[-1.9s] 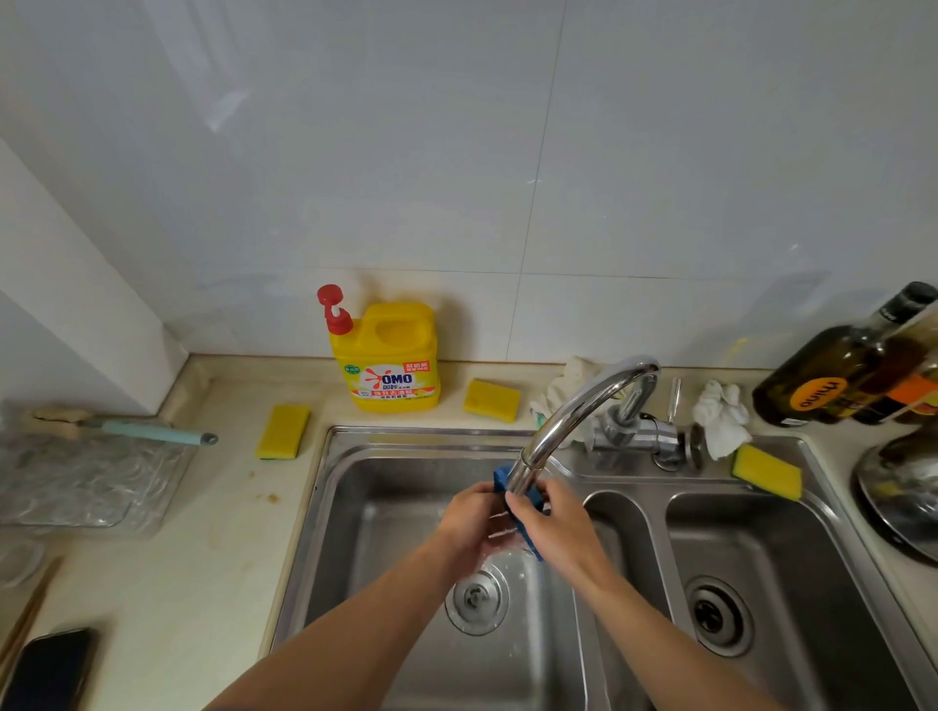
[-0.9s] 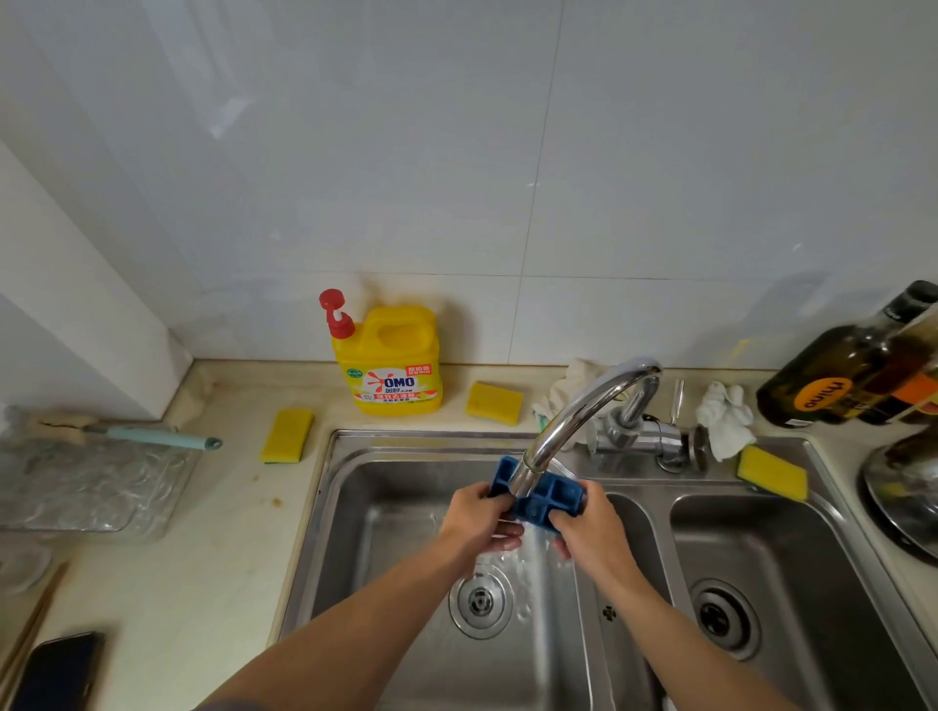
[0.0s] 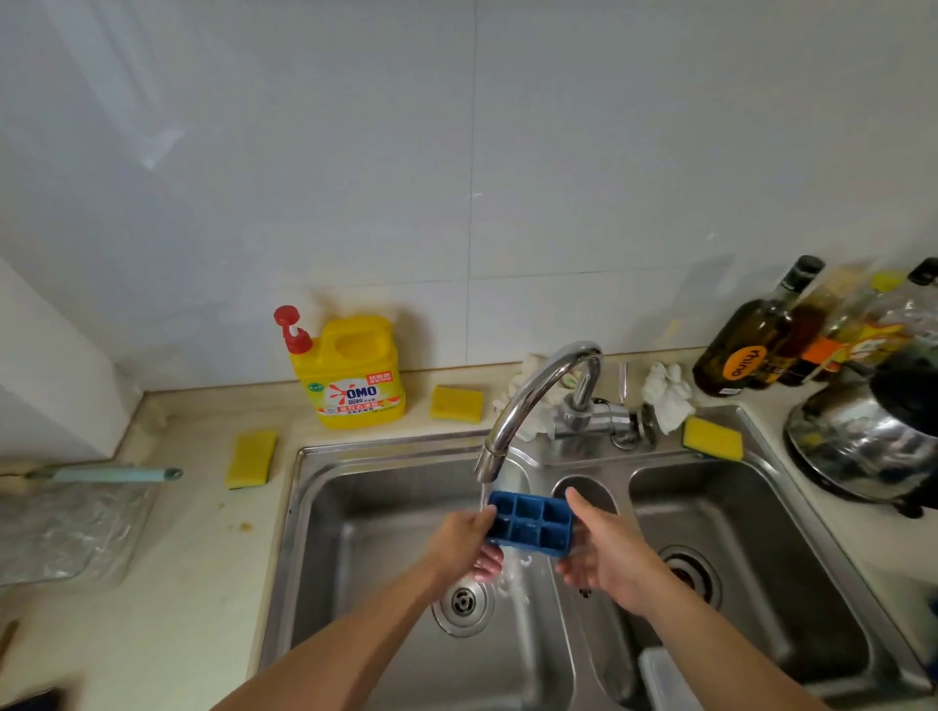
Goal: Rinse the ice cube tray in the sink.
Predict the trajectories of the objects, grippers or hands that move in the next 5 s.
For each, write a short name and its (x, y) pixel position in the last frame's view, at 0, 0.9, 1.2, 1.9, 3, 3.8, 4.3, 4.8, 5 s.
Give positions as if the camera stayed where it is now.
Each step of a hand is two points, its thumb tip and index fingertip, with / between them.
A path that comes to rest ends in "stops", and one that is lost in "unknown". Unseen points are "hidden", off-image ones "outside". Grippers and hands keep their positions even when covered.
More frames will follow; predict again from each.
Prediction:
blue ice cube tray: (529, 523) (640, 499) (751, 503) (850, 586) outside outside outside outside outside
blue ice cube tray: hidden outside outside outside outside outside outside outside (931, 565)
left hand: (489, 507)/(503, 540) (505, 552)/(517, 565) (579, 542)/(590, 562) (692, 578)/(713, 597) (837, 581)/(856, 584) outside outside (895, 587)/(890, 597) (875, 550)/(882, 573)
right hand: (560, 497)/(550, 525) (643, 516)/(651, 499) (751, 529)/(757, 511) (841, 604)/(839, 589) outside/(922, 638) outside outside outside outside

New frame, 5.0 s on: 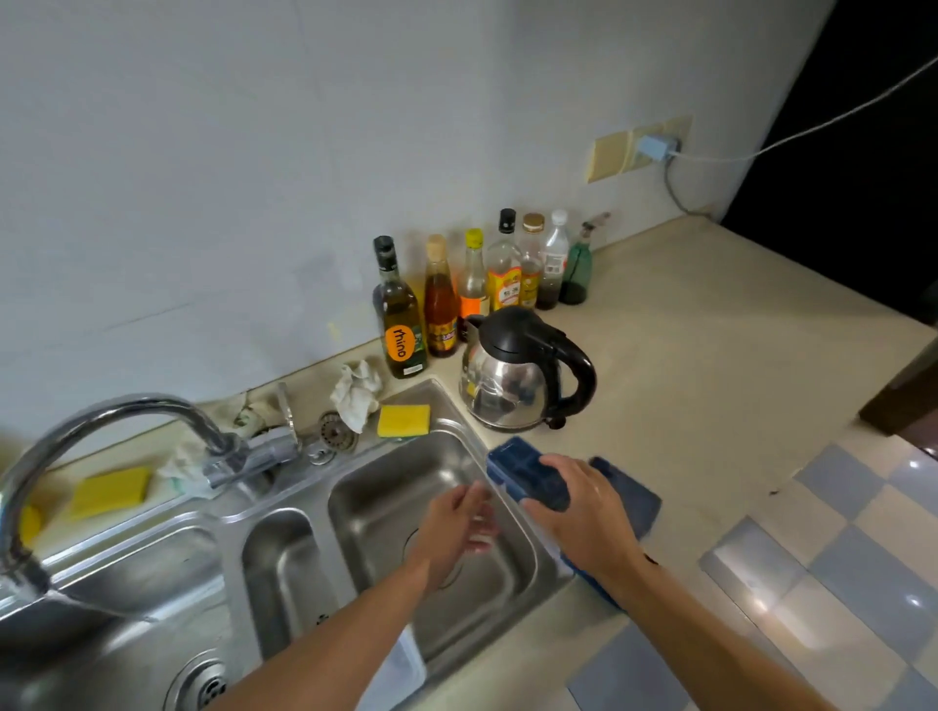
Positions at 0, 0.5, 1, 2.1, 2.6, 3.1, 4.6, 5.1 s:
blue ice cube tray: (528, 475) (230, 591) (160, 660) (154, 603) (147, 589) (151, 600) (137, 616) (116, 623)
translucent plastic tray lid: (529, 466) (213, 586) (129, 660) (143, 578) (308, 647) (336, 702) outside outside
left hand: (477, 484)/(493, 500) (172, 582)/(234, 571) (103, 638)/(183, 641) (112, 590)/(139, 607) (99, 574)/(123, 595) (97, 580)/(130, 603) (93, 620)/(121, 604) (48, 641)/(59, 629)
right hand: (525, 498)/(539, 460) (188, 633)/(216, 590) outside/(138, 670) (146, 597)/(205, 575) (363, 673)/(347, 603) (411, 699)/(366, 620) (119, 611)/(115, 620) (93, 627)/(103, 622)

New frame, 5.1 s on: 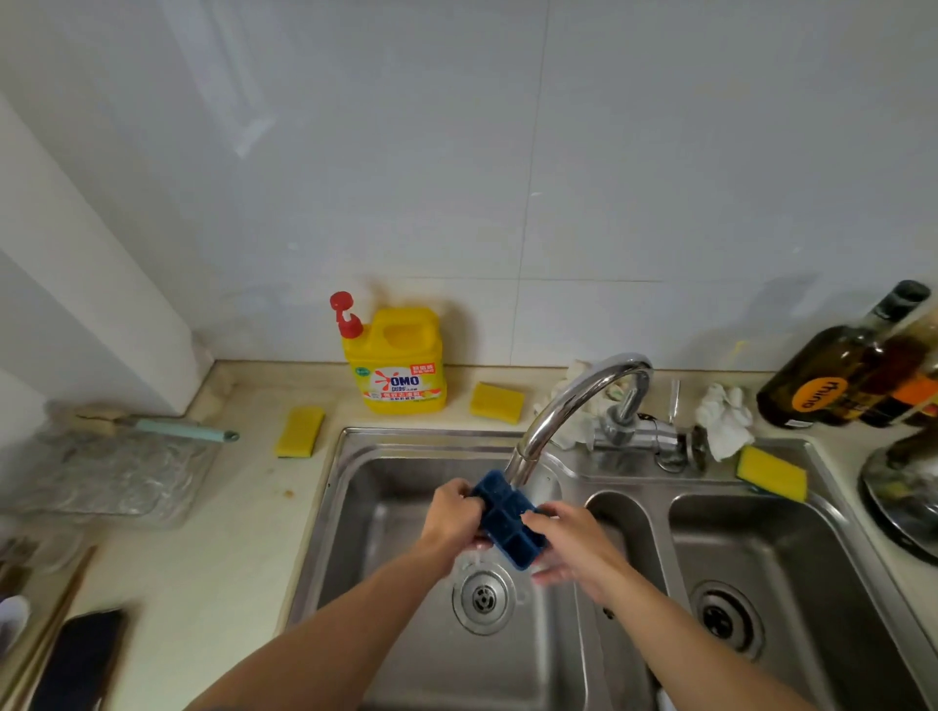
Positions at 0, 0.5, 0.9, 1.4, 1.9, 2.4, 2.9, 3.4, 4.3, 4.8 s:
blue ice cube tray: (509, 519) (510, 520) (507, 512) (496, 526) (493, 542) (495, 498) (507, 498) (498, 475) (502, 481) (516, 492)
left hand: (475, 506)/(484, 502) (485, 492)/(491, 494) (499, 515)/(505, 496) (488, 510)/(502, 497) (489, 513)/(501, 516) (478, 476)/(488, 473) (499, 501)/(508, 475) (496, 505)/(503, 470) (491, 506)/(495, 478) (507, 504)/(512, 488)
right hand: (525, 521)/(526, 520) (520, 509)/(518, 515) (523, 499)/(520, 508) (519, 503)/(509, 492) (510, 510)/(504, 516) (506, 511)/(503, 492) (526, 516)/(519, 491) (522, 494)/(514, 507) (511, 503)/(506, 499) (525, 496)/(516, 494)

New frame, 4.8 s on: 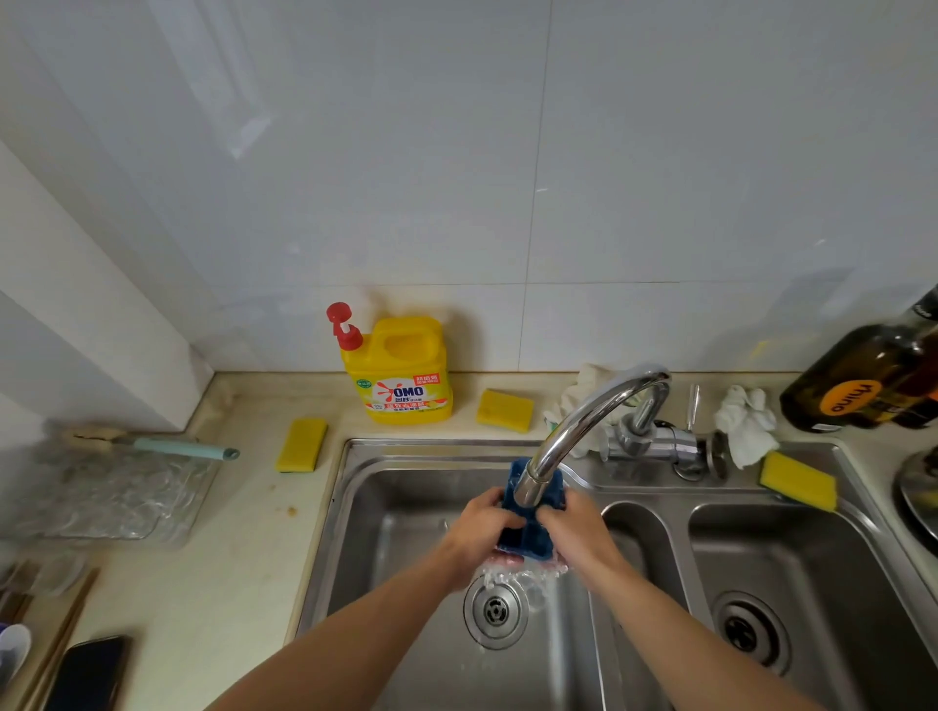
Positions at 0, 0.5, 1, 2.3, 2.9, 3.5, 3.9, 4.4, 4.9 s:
blue ice cube tray: (531, 510) (516, 523) (513, 535) (528, 523) (488, 517) (561, 516) (512, 516) (534, 528) (538, 543)
left hand: (520, 524)/(526, 505) (500, 515)/(508, 517) (500, 518)/(501, 526) (489, 488)/(508, 514) (465, 476)/(458, 505) (526, 504)/(550, 521) (471, 468)/(491, 496) (490, 486)/(515, 515) (491, 494)/(514, 526)
right hand: (540, 514)/(531, 511) (526, 524)/(527, 499) (538, 519)/(535, 518) (548, 518)/(557, 509) (516, 501)/(503, 513) (588, 473)/(579, 507) (549, 496)/(526, 520) (575, 500)/(549, 524) (579, 512)/(545, 560)

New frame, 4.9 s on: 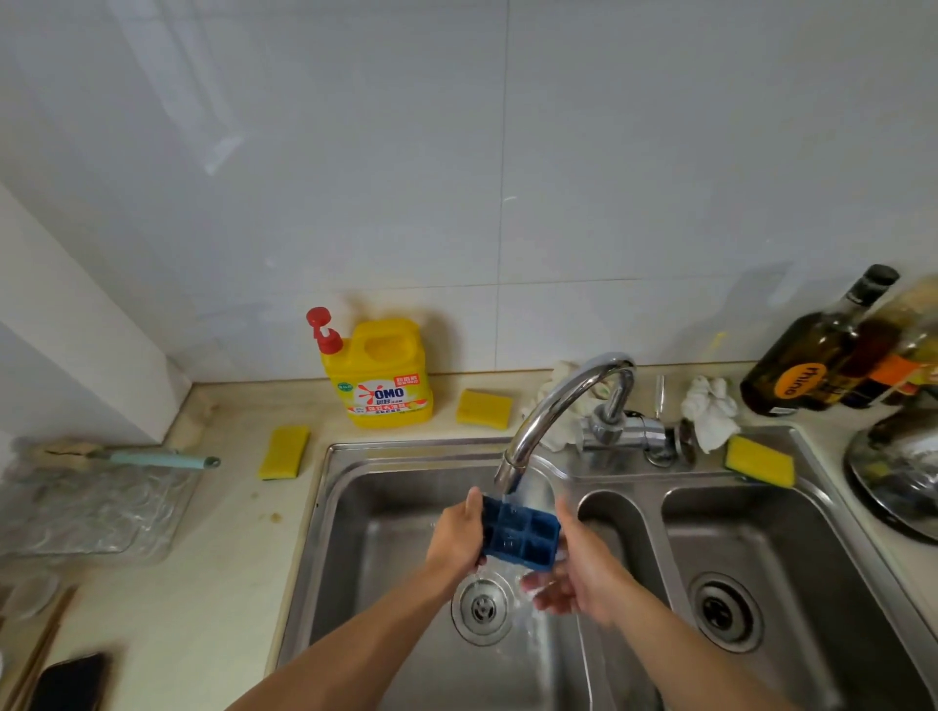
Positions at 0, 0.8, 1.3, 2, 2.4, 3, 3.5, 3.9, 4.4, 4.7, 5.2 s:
blue ice cube tray: (520, 532) (597, 563) (786, 490) (819, 660) (927, 494) (855, 530) (851, 650) outside outside outside outside
left hand: (474, 487)/(497, 517) (531, 547)/(533, 579) (614, 548)/(605, 588) (720, 633)/(745, 659) (719, 598)/(732, 627) (691, 572)/(703, 592) (762, 590)/(767, 604) outside outside outside outside
right hand: (558, 499)/(528, 549) (602, 583)/(606, 579) (812, 548)/(850, 500) (868, 700)/(864, 653) outside (897, 589)/(934, 541) (912, 681)/(916, 634) outside outside outside outside

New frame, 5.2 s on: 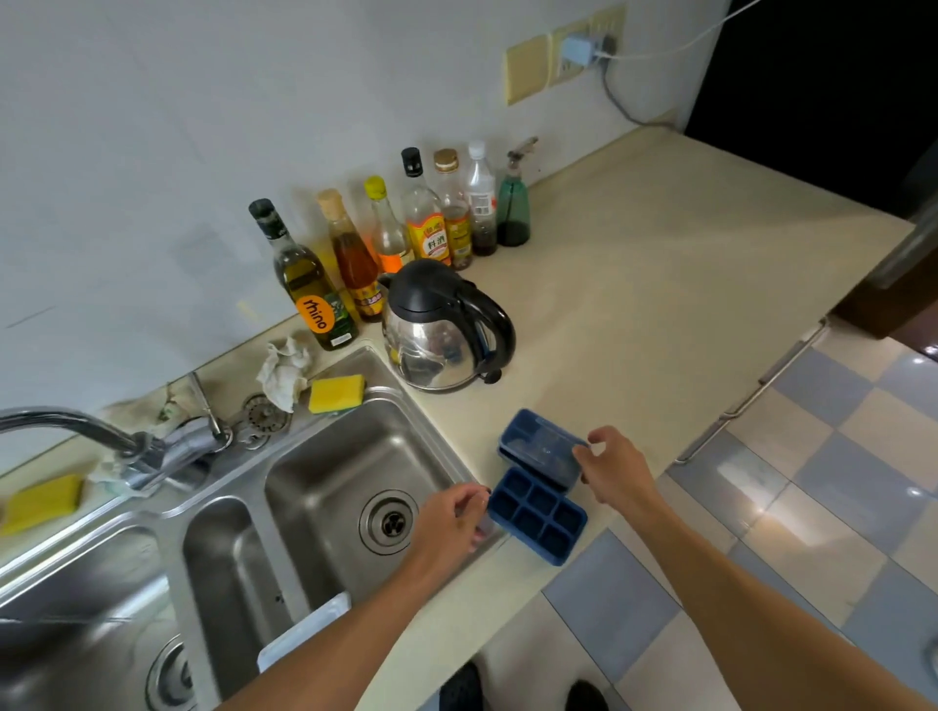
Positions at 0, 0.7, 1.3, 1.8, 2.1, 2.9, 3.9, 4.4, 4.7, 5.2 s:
blue ice cube tray: (544, 450) (395, 414) (127, 612) (35, 675) (17, 668) (38, 640) (36, 641) (84, 581) (97, 586) (76, 609)
translucent plastic tray lid: (545, 446) (395, 408) (126, 602) (35, 664) (15, 661) (40, 631) (48, 628) (191, 588) (282, 654) (298, 662)
left hand: (484, 496)/(494, 497) (344, 451)/(363, 460) (47, 629)/(145, 594) outside/(58, 648) outside/(42, 645) (11, 603)/(54, 626) outside/(34, 630) (63, 563)/(65, 592) (81, 573)/(72, 573) (63, 596)/(56, 594)
right hand: (576, 445)/(585, 441) (436, 414)/(427, 415) (161, 611)/(152, 624) outside/(43, 653) outside/(4, 668) outside/(29, 629) (21, 635)/(80, 590) (202, 634)/(206, 550) (320, 671)/(295, 592) (349, 665)/(300, 597)

